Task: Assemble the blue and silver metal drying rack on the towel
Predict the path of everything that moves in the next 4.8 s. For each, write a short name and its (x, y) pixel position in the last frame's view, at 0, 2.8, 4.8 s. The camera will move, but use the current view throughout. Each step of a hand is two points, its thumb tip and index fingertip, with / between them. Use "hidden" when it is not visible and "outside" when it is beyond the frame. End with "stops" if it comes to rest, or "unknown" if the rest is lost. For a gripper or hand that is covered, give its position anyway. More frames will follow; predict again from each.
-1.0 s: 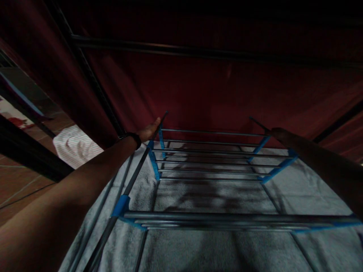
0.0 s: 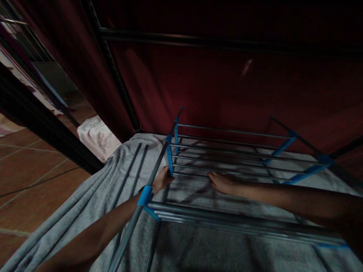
blue and silver metal drying rack: (228, 176) (228, 176) (217, 172)
left hand: (173, 179)/(174, 171) (178, 174)/(175, 173) (179, 173)/(176, 172)
right hand: (213, 184)/(206, 179) (203, 178)/(203, 180) unknown

